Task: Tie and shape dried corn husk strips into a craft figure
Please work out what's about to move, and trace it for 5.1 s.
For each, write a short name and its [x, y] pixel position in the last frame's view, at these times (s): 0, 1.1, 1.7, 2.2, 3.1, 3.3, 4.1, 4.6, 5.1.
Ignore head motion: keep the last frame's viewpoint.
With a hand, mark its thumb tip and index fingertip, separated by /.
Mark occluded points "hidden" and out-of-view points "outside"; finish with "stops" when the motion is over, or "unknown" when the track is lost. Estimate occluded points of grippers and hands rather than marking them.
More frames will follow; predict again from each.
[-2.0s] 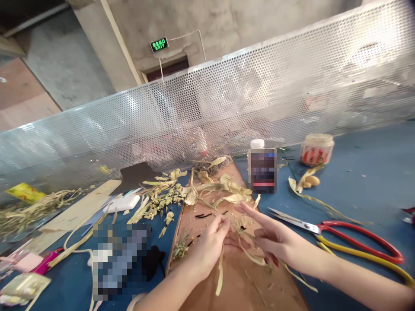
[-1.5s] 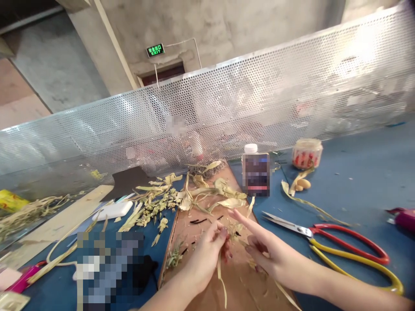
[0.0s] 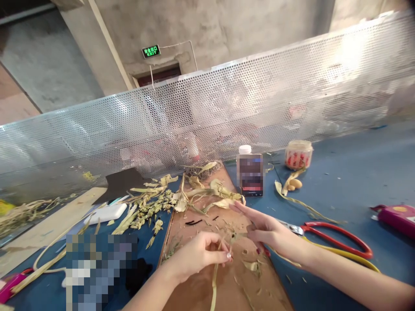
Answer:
left hand: [232, 257]/[229, 259] [233, 249]/[234, 255] [238, 262]/[230, 258] [236, 250]/[228, 251] [230, 239]/[228, 254] [227, 237]/[226, 253] [230, 239]/[227, 248] [229, 241]/[230, 247] [228, 240]/[229, 250]
right hand: [249, 237]/[234, 205] [251, 243]/[233, 209] [252, 247]/[231, 211] [244, 246]/[233, 213] [241, 254]/[234, 209] [242, 255]/[236, 208] [242, 251]/[234, 207] [252, 256]/[230, 209] [247, 254]/[237, 204]

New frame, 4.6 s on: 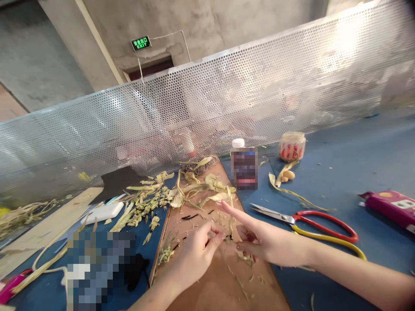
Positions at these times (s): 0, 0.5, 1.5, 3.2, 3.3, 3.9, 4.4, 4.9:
knotted corn husk strips: [228, 232] [227, 231] [231, 236] [214, 218] [213, 220] [214, 221] [212, 222] [217, 226]
left hand: [222, 233]/[223, 239] [221, 233]/[222, 242] [228, 243]/[229, 242] [206, 215]/[215, 219] [206, 215]/[215, 219] [205, 216]/[214, 217] [205, 218]/[209, 222] [213, 224]/[212, 236]
right hand: [244, 247]/[223, 203] [239, 245]/[230, 198] [236, 228]/[226, 196] unknown

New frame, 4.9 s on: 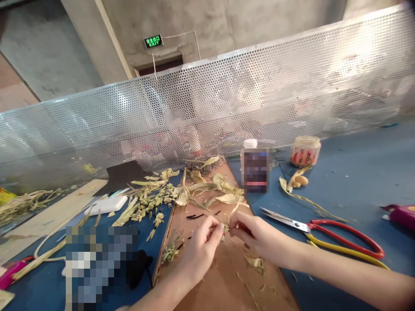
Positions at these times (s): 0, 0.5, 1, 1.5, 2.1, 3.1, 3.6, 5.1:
knotted corn husk strips: [226, 227] [229, 230] [228, 229] [229, 228] [233, 232] [234, 233] [233, 234] [234, 223]
left hand: [223, 224]/[221, 237] [225, 227]/[225, 239] [224, 226]/[223, 238] [224, 227]/[224, 237] [232, 233]/[230, 239] [232, 241]/[230, 236] [230, 233]/[231, 243] [229, 232]/[230, 236]
right hand: [234, 230]/[235, 236] [238, 235]/[234, 240] [240, 237]/[232, 240] [238, 235]/[230, 236] [245, 243]/[237, 246] [242, 240]/[239, 249] [242, 243]/[239, 253] [242, 226]/[243, 231]

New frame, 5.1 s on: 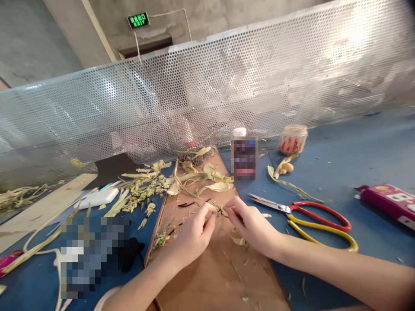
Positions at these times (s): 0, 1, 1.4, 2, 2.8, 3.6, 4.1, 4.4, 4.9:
knotted corn husk strips: [220, 210] [222, 212] [220, 212] [219, 222] [220, 220] [221, 221] [223, 222] [223, 222] [221, 218]
left hand: [216, 218]/[217, 221] [216, 217]/[217, 220] [214, 215]/[216, 224] [216, 220]/[218, 232] [215, 218]/[217, 228] [220, 220]/[223, 217] [221, 222]/[224, 227] [222, 223]/[223, 230] [215, 216]/[216, 226]
right hand: [228, 212]/[229, 217] [230, 211]/[232, 216] [228, 212]/[228, 216] [221, 227]/[223, 228] [222, 225]/[219, 221] [224, 216]/[223, 224] [226, 217]/[224, 224] [226, 215]/[227, 224] [229, 217]/[226, 220]

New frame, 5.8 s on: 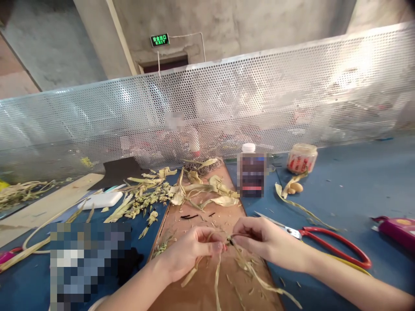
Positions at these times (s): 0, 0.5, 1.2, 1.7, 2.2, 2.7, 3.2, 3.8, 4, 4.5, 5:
knotted corn husk strips: [230, 241] [227, 243] [226, 238] [228, 238] [227, 234] [226, 231] [227, 232] [219, 225] [224, 230] [232, 261] [235, 261]
left hand: [226, 248]/[223, 247] [228, 252]/[224, 251] [228, 243]/[221, 241] [228, 244]/[221, 244] [224, 236]/[222, 230] [227, 235]/[225, 227] [226, 234]/[226, 228] [218, 228]/[219, 224] [222, 237]/[225, 234] [233, 267]/[227, 269] [232, 267]/[237, 262]
right hand: [236, 239]/[241, 248] [230, 242]/[238, 249] [232, 250]/[230, 246] [232, 258]/[234, 244] [230, 235]/[236, 248] [229, 230]/[232, 247] [231, 233]/[238, 252] [239, 235]/[235, 239] [241, 236]/[232, 235] [238, 248]/[234, 252] [243, 255]/[236, 256]

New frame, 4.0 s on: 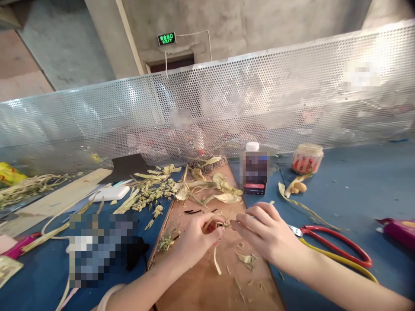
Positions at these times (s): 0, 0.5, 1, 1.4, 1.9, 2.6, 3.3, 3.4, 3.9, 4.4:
knotted corn husk strips: [225, 224] [232, 252] [234, 252] [231, 244] [232, 245] [237, 260] [237, 254] [235, 248] [224, 230] [231, 240]
left hand: [223, 230]/[226, 228] [232, 258]/[227, 259] [231, 257]/[236, 254] [230, 247]/[231, 243] [231, 248]/[228, 245] [234, 266]/[234, 263] [238, 257]/[233, 258] [236, 249]/[231, 251] [227, 233]/[225, 238] [233, 245]/[231, 248]
right hand: [241, 229]/[233, 228] [238, 241]/[234, 244] [242, 247]/[236, 248] [244, 241]/[240, 242] [235, 240]/[248, 242] [239, 243]/[241, 251] [234, 224]/[234, 209] [239, 212]/[241, 202] [242, 216]/[234, 214] [234, 223]/[225, 222]

